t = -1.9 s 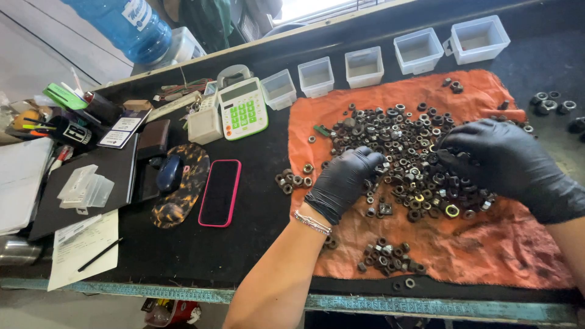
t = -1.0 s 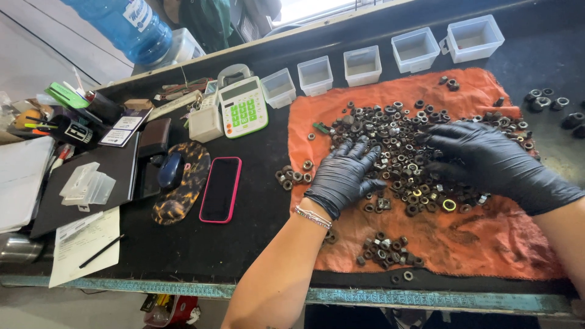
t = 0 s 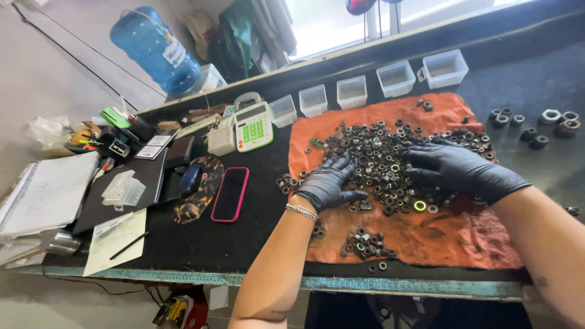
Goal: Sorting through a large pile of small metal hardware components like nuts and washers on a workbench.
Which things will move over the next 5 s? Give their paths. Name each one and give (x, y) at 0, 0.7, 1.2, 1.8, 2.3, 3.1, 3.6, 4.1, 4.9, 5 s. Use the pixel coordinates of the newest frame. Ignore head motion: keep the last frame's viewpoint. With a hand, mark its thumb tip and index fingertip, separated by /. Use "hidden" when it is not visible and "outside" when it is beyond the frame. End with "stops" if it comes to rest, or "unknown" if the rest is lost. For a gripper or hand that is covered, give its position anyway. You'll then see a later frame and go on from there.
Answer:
small steel hex nut: hidden hidden hidden hidden hidden (372, 174) (373, 243) stops
left hand: (363, 197)/(357, 159) (350, 166)/(351, 156) (350, 167)/(352, 165) (347, 161)/(348, 160) (348, 165)/(350, 161) (375, 180)/(380, 156) (344, 159)/(351, 150) (335, 162)/(337, 152) (349, 175)/(362, 164) (353, 178)/(363, 167)
right hand: (411, 175)/(399, 155) (410, 176)/(401, 155) (408, 174)/(395, 153) (407, 174)/(392, 153) (406, 174)/(395, 152) (375, 189)/(377, 178) (370, 249)/(363, 243) (405, 161)/(404, 150) (397, 172)/(394, 162) (396, 168)/(392, 156)

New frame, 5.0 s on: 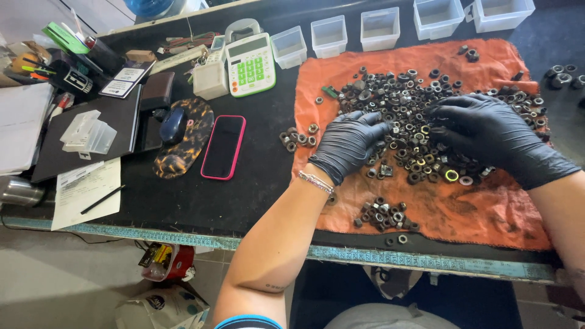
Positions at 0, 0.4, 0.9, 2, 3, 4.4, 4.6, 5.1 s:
left hand: (377, 140)/(392, 127) (375, 148)/(377, 136) (373, 134)/(375, 129) (363, 132)/(383, 120) (406, 162)/(412, 155) (386, 174)/(402, 145) (395, 163)/(407, 146) (391, 151)/(402, 148)
right hand: (436, 132)/(432, 117) (431, 146)/(424, 126) (414, 134)/(408, 126) (412, 134)/(406, 132) (417, 160)/(415, 141) (419, 169)/(410, 160) (422, 163)/(413, 149) (421, 144)/(425, 135)

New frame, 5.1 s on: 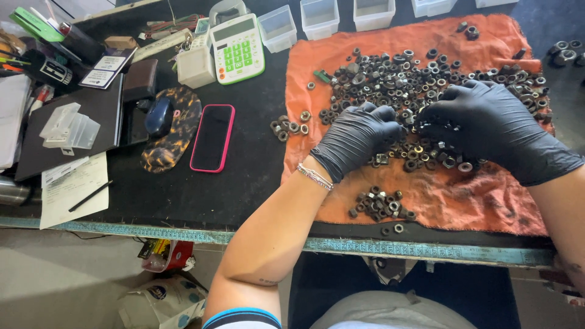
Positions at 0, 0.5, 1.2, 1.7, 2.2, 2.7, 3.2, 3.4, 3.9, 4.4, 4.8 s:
shiny silver hex nut: hidden (395, 135) (388, 145) (354, 156) hidden hidden hidden hidden hidden hidden hidden
left hand: (388, 136)/(399, 134) (399, 141)/(397, 132) (395, 162)/(409, 127) (360, 172)/(358, 155) (333, 163)/(299, 172) (368, 193)/(381, 188) (378, 142)/(383, 139) (360, 123)/(371, 101) (371, 133)/(377, 108) (371, 135)/(373, 114) (370, 131)/(371, 112)
right hand: (419, 129)/(423, 119) (422, 127)/(427, 119) (423, 129)/(422, 118) (423, 134)/(418, 121) (422, 131)/(417, 116) (424, 134)/(418, 116) (426, 128)/(423, 109) (431, 119)/(434, 110) (441, 105)/(441, 92) (483, 83)/(478, 68) (473, 77)/(469, 63)

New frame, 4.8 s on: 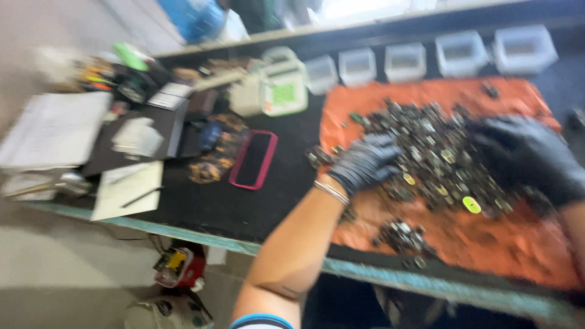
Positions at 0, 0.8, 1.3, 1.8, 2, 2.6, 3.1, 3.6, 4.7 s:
left hand: (398, 171)/(399, 153) (398, 164)/(401, 150) (396, 168)/(404, 151) (395, 171)/(401, 151) (394, 170)/(401, 150) (394, 170)/(401, 150) (391, 174)/(400, 160) (409, 189)/(419, 149) (408, 176)/(409, 171)

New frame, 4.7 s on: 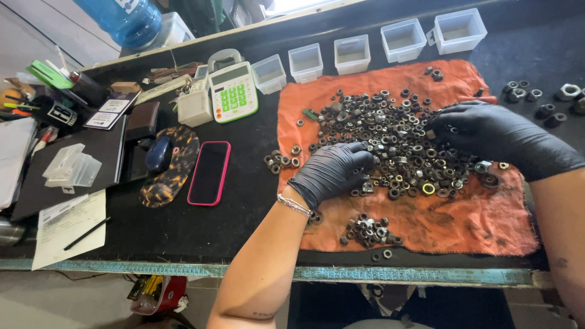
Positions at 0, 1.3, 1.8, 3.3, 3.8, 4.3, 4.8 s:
large dark hex nut: (431, 134) (443, 135) hidden hidden hidden hidden hidden
left hand: (370, 172)/(370, 167) (357, 163)/(356, 156) (361, 162)/(360, 164) (364, 166)/(359, 168) (357, 160)/(353, 161) (349, 146)/(354, 140) (339, 162)/(336, 148)
right hand: (442, 135)/(433, 127) (445, 138)/(438, 130) (546, 82)/(543, 72) (546, 89)/(544, 79) (531, 81)/(534, 75) (526, 78)/(528, 71) (415, 119)/(411, 105)

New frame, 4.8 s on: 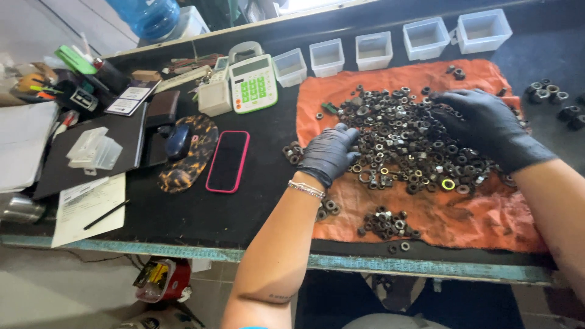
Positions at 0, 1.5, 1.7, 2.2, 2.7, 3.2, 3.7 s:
medium dark metal nut: hidden hidden hidden hidden (374, 94) (481, 86) (564, 63)
left hand: (356, 154)/(353, 140) (354, 150)/(352, 141) (353, 146)/(352, 137) (351, 141)/(354, 137) (351, 143)/(351, 137) (354, 149)/(352, 142) (356, 147)/(354, 144)
right hand: (435, 114)/(432, 100) (397, 106)/(390, 91) (358, 115)/(355, 105) (370, 112)/(358, 99) (379, 113)/(373, 97) (498, 86)/(489, 65) (564, 71)/(583, 42)

